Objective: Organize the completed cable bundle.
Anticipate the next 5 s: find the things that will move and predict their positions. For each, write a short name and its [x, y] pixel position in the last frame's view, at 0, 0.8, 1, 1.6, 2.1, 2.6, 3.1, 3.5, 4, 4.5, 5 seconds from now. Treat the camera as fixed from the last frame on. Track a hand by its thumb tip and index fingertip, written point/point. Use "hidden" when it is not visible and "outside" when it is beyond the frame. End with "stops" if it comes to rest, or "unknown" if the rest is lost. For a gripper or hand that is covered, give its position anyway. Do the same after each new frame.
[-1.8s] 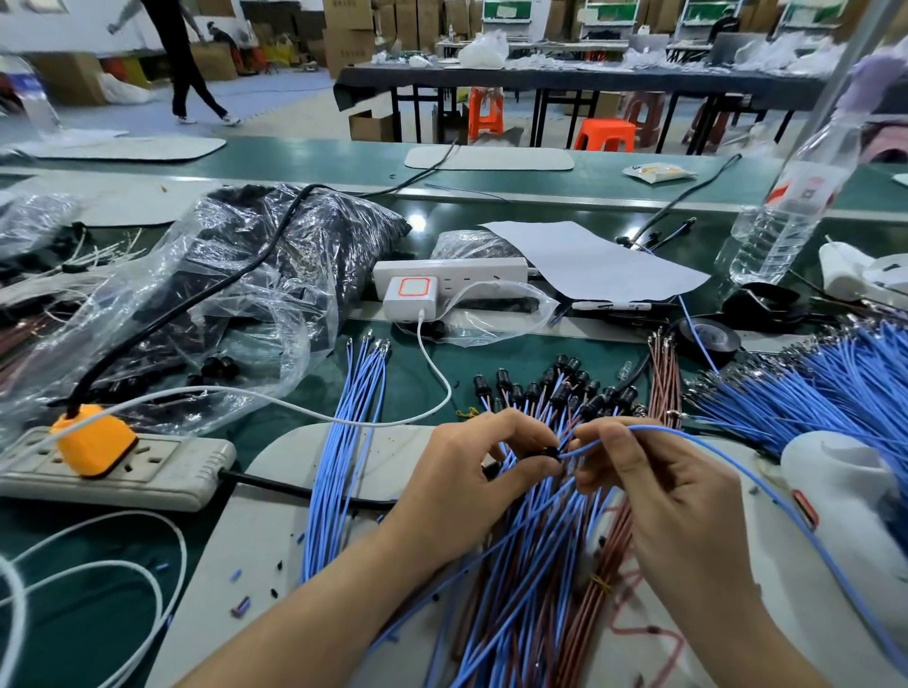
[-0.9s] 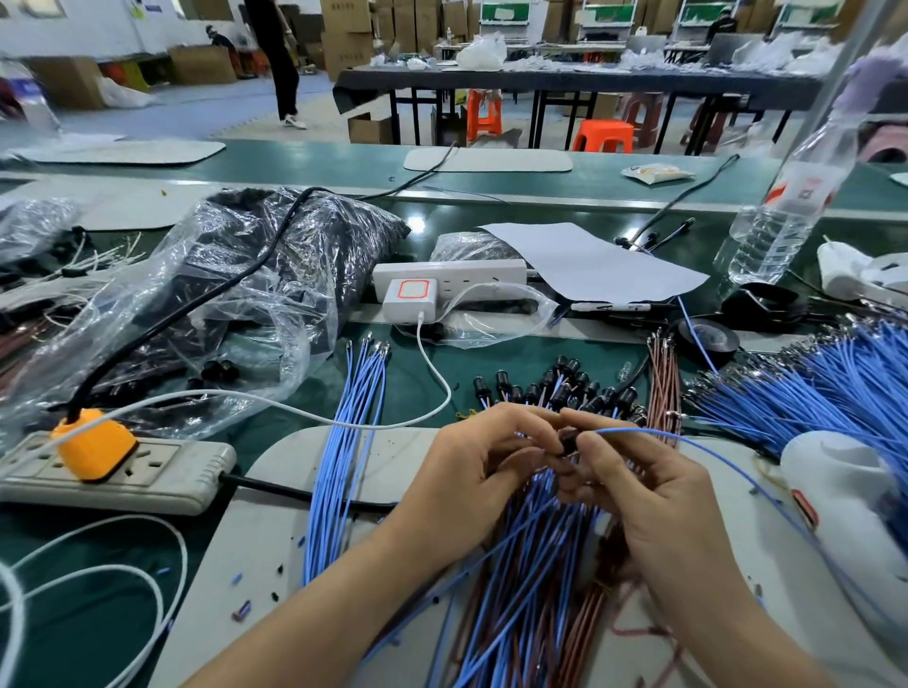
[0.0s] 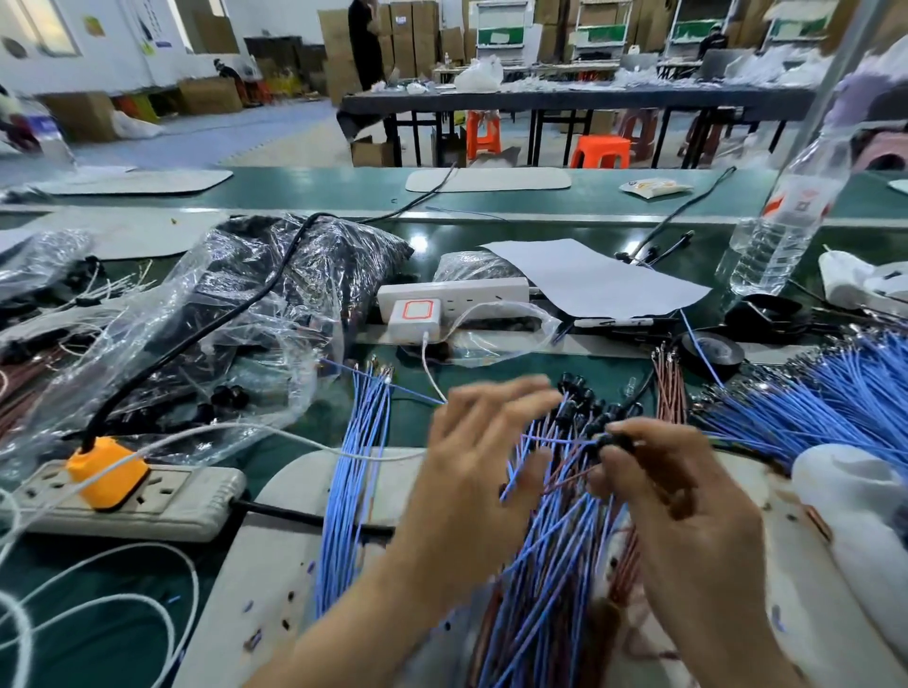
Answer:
black lamp socket: [613, 444] [583, 474] [579, 473] [576, 469] [580, 463] [580, 469] [577, 465] [558, 464] [594, 508] [593, 521] [601, 526]
blue wire: [423, 397] [447, 401] [447, 403] [447, 402] [448, 403] [448, 408] [449, 406] [441, 395] [469, 406] [483, 394] [485, 401]
bundle of brown wires: [626, 565] [626, 565] [626, 565] [626, 565] [626, 565] [626, 565] [626, 565] [626, 565] [633, 557] [687, 569] [684, 573]
left hand: [548, 437]/[557, 391] [560, 466]/[569, 449] [554, 465]/[562, 450] [559, 471]/[570, 452] [565, 477]/[570, 464] [565, 482]/[567, 465] [559, 474]/[569, 460] [569, 477]/[565, 434] [605, 518]/[623, 517] [599, 523]/[607, 518] [606, 531]/[621, 521]
right hand: [596, 450]/[611, 428] [564, 484]/[594, 457] [564, 485]/[587, 455] [574, 482]/[579, 446] [575, 476]/[577, 443] [571, 482]/[577, 462] [561, 481]/[578, 445] [556, 480]/[567, 454] [633, 475]/[669, 476] [665, 471]/[684, 444] [679, 437]/[683, 435]

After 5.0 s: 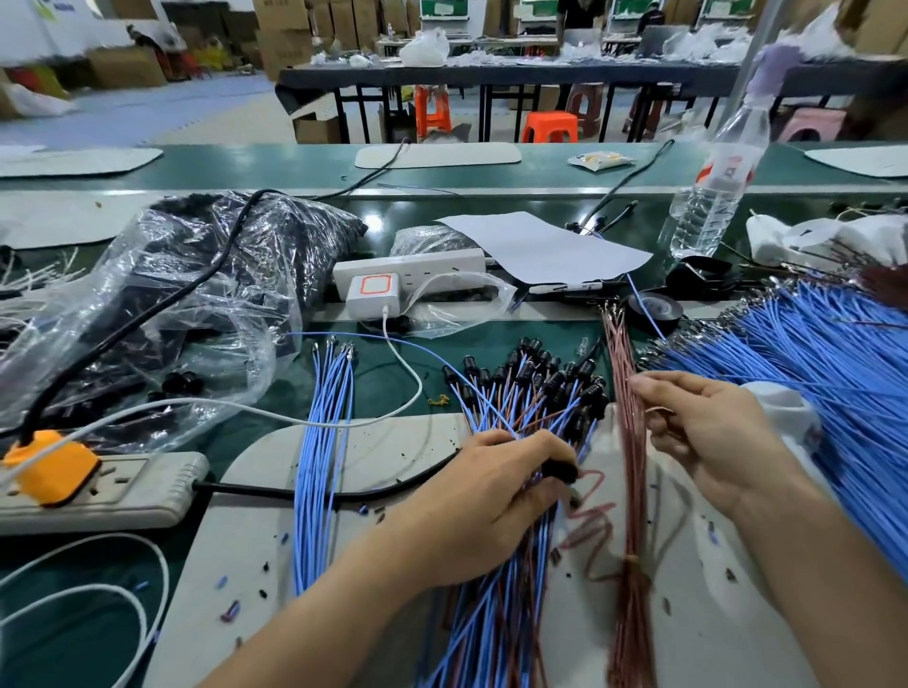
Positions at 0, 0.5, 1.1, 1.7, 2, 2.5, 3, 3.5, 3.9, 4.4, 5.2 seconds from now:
black lamp socket: [560, 470] [609, 544] [601, 513] [576, 465] [576, 472] [549, 450] [532, 431] [504, 409] [505, 414] [524, 417] [300, 350]
blue wire: [447, 365] [483, 380] [480, 383] [468, 362] [469, 361] [457, 359] [440, 355] [411, 337] [408, 340] [392, 379] [381, 378]
brown wire: hidden [694, 332] [762, 337] [740, 327] [734, 347] [744, 332] [730, 380] [719, 394] [706, 441] [676, 375] [438, 492]
left hand: [565, 473]/[578, 464] [611, 543]/[632, 532] [592, 512]/[617, 497] [579, 462]/[595, 445] [575, 477]/[591, 461] [551, 457]/[565, 438] [541, 440]/[551, 427] [499, 420]/[518, 401] [507, 421]/[523, 402] [534, 429]/[533, 402] [303, 343]/[309, 336]
right hand: [627, 386]/[630, 384] [736, 322]/[725, 315] [681, 340]/[663, 336] [679, 333]/[639, 336] [672, 331]/[640, 337] [671, 335]/[627, 340] [594, 382]/[590, 359] [630, 370]/[601, 368] [596, 383]/[566, 380] [538, 412]/[517, 391] [584, 655]/[585, 647]

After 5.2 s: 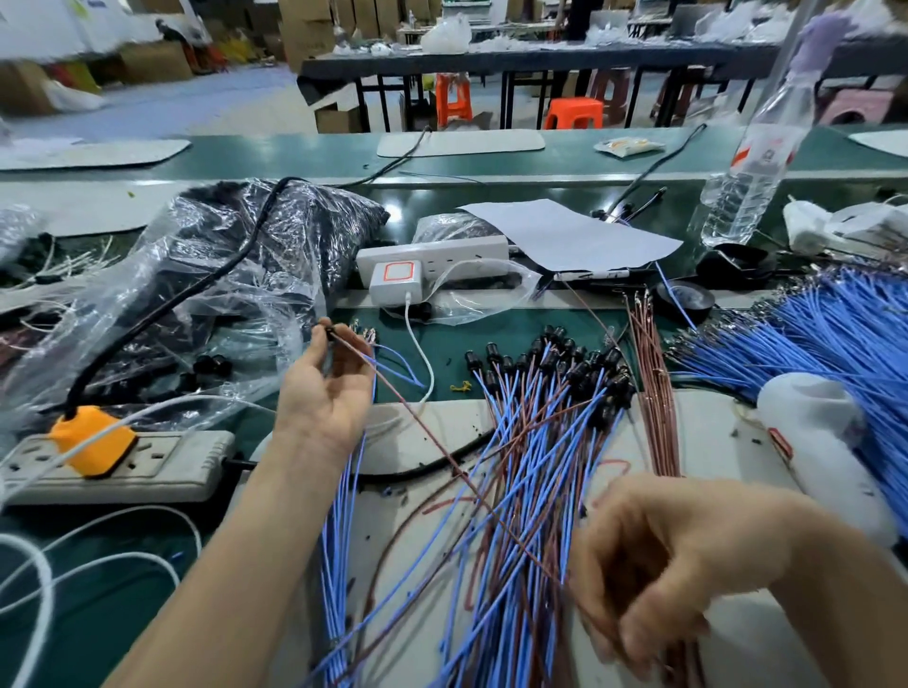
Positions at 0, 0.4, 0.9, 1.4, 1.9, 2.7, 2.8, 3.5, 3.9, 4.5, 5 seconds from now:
black lamp socket: [325, 333] [534, 369] [568, 404] [581, 414] [584, 418] [508, 367] [484, 355] [466, 351] [469, 352] [487, 363] [550, 401]
blue wire: [404, 363] [407, 360] [420, 371] [424, 372] [424, 373] [398, 358] [390, 358] [373, 352] [381, 354] [386, 358] [420, 368]
brown wire: [461, 475] [592, 392] [519, 432] [517, 446] [517, 449] [583, 430] [574, 426] hidden hidden [568, 431] [620, 442]
left hand: [328, 327]/[334, 320] [540, 385]/[546, 360] [558, 401]/[562, 376] [573, 416]/[573, 387] [577, 419]/[578, 392] [519, 372]/[511, 345] [496, 362]/[495, 341] [479, 354]/[484, 337] [484, 356]/[488, 342] [504, 368]/[503, 350] [551, 419]/[564, 384]
right hand: [609, 639]/[612, 632] [562, 418]/[553, 442] [554, 420]/[554, 412] [556, 416]/[549, 404] [561, 414]/[552, 406] [580, 355]/[544, 310] [523, 310]/[494, 297] [493, 278]/[490, 268] [491, 279]/[496, 262] [483, 270]/[464, 258] [585, 392]/[571, 370]

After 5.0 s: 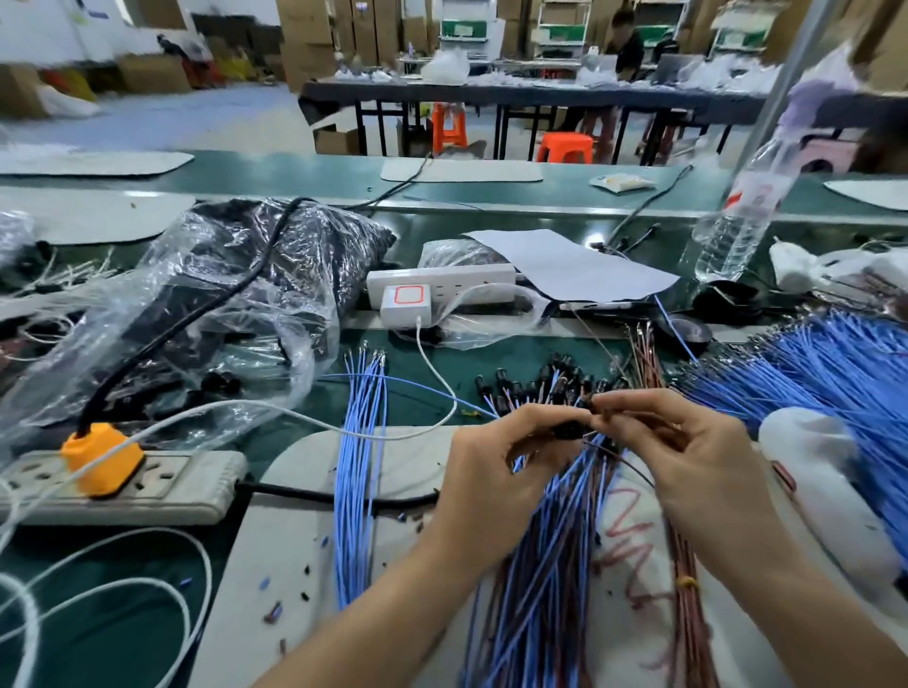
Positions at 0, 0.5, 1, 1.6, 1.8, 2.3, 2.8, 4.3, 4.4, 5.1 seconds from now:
black lamp socket: [569, 430] [575, 438] [584, 451] [587, 452] [588, 462] [579, 459] [616, 456] hidden hidden hidden
brown wire: [638, 472] [644, 489] [651, 505] [655, 511] [654, 513] hidden hidden hidden hidden hidden
small metal insert: [593, 413] [593, 435] [599, 442] [597, 445] [596, 452] hidden hidden hidden hidden hidden
blue wire: hidden hidden hidden hidden hidden hidden hidden [463, 418] [430, 393] [709, 371]
left hand: [569, 447]/[583, 413] [575, 449]/[583, 423] [591, 456]/[588, 445] [590, 457]/[591, 448] [588, 471]/[595, 462] [578, 466]/[580, 465] [614, 461]/[634, 451] [404, 489]/[398, 504] [410, 512]/[400, 513] [228, 392]/[248, 368]
right hand: [602, 421]/[591, 400] [607, 438]/[592, 420] [604, 448]/[603, 434] [610, 460]/[603, 445] [609, 467]/[607, 459] [586, 462]/[584, 460] [633, 455]/[584, 459] [392, 469]/[403, 521] [397, 472]/[396, 506] [675, 347]/[630, 372]

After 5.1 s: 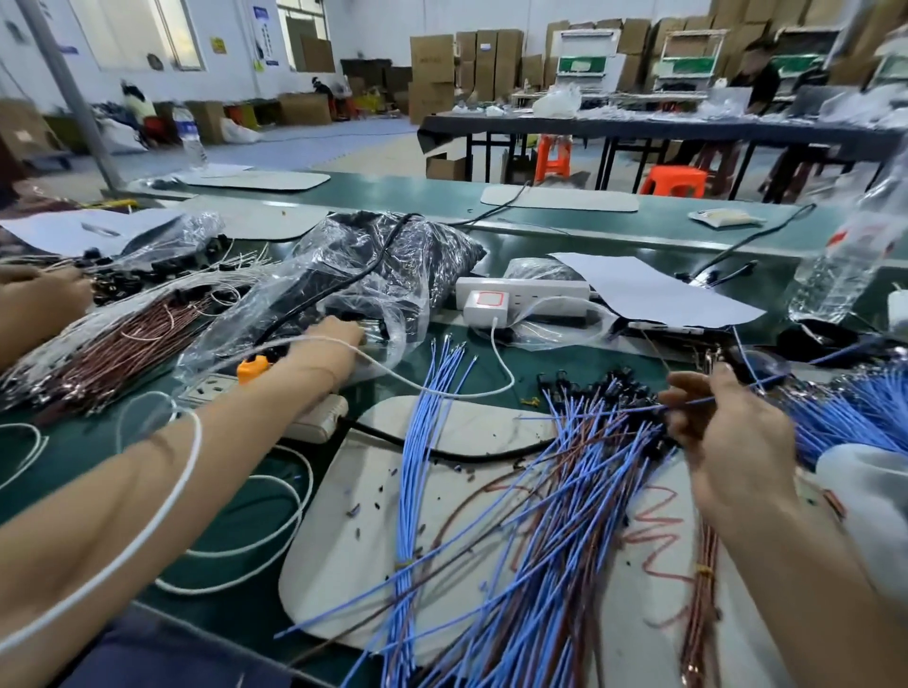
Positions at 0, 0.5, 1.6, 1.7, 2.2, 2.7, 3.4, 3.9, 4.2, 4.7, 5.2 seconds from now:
blue wire: [752, 383] [774, 406] [807, 391] [794, 394] [781, 427] [779, 421] [784, 438] [629, 377] [549, 361] [542, 359] [542, 357]
black lamp socket: hidden hidden [622, 429] [621, 428] [622, 432] [626, 436] [640, 414] [774, 391] [660, 417] [640, 428] [639, 428]
left hand: [340, 355]/[356, 340] [338, 361]/[334, 362] [622, 439]/[635, 420] [622, 437]/[635, 415] [629, 439]/[633, 412] [634, 438]/[638, 411] [600, 421]/[619, 421] [502, 353]/[497, 334] [636, 434]/[643, 365] [617, 423]/[621, 417] [616, 425]/[614, 421]
right hand: [723, 359]/[675, 375] [711, 404]/[674, 411] [704, 388]/[703, 385] [692, 394]/[690, 385] [661, 402]/[662, 390] [669, 408]/[663, 399] [650, 414]/[646, 396] [805, 369]/[818, 372] [637, 412]/[647, 393] [624, 430]/[631, 410] [620, 430]/[631, 407]

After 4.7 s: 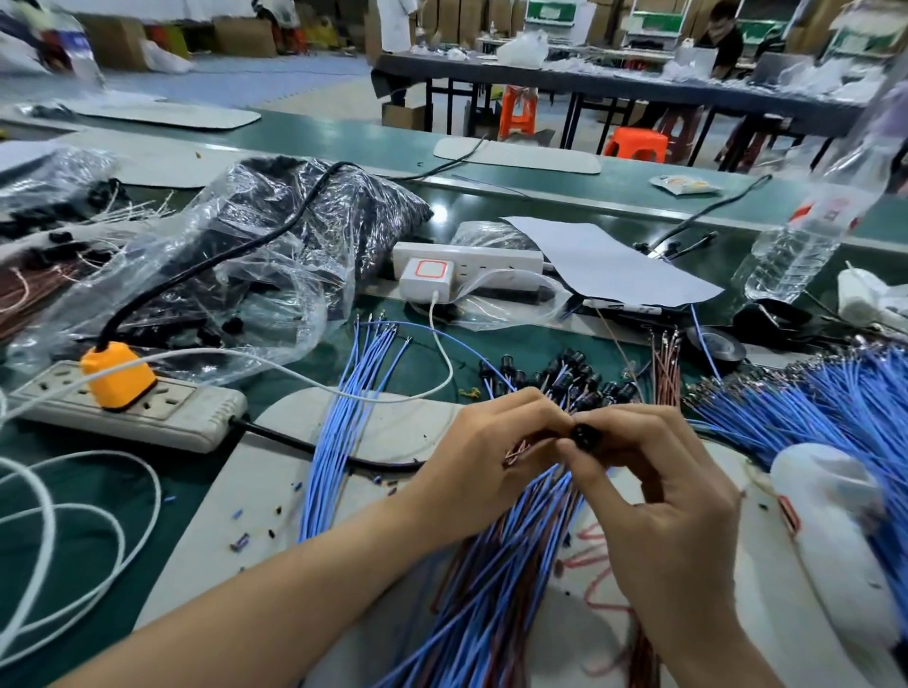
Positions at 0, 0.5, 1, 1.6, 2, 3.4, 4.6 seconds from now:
bundle of brown wires: [665, 383] [665, 383] [665, 383] [665, 383] [662, 518] [604, 539] [618, 520]
blue wire: [475, 352] [475, 350] [474, 350] [475, 350] [487, 343] [449, 326] [452, 319]
black lamp socket: [586, 437] [584, 438] [586, 439] [571, 418] [555, 423] [497, 366] [562, 444]
brown wire: hidden hidden hidden hidden hidden [562, 438] [644, 294]
left hand: [560, 428]/[566, 420] [560, 431]/[558, 426] [562, 434]/[559, 431] [566, 425]/[573, 394] [564, 421]/[576, 384] [521, 372]/[535, 349] [571, 454]/[588, 415]
right hand: [566, 443]/[576, 420] [561, 444]/[576, 418] [562, 444]/[577, 421] [636, 399]/[655, 393] [633, 448]/[648, 449] [620, 426]/[615, 431] [658, 408]/[644, 401]

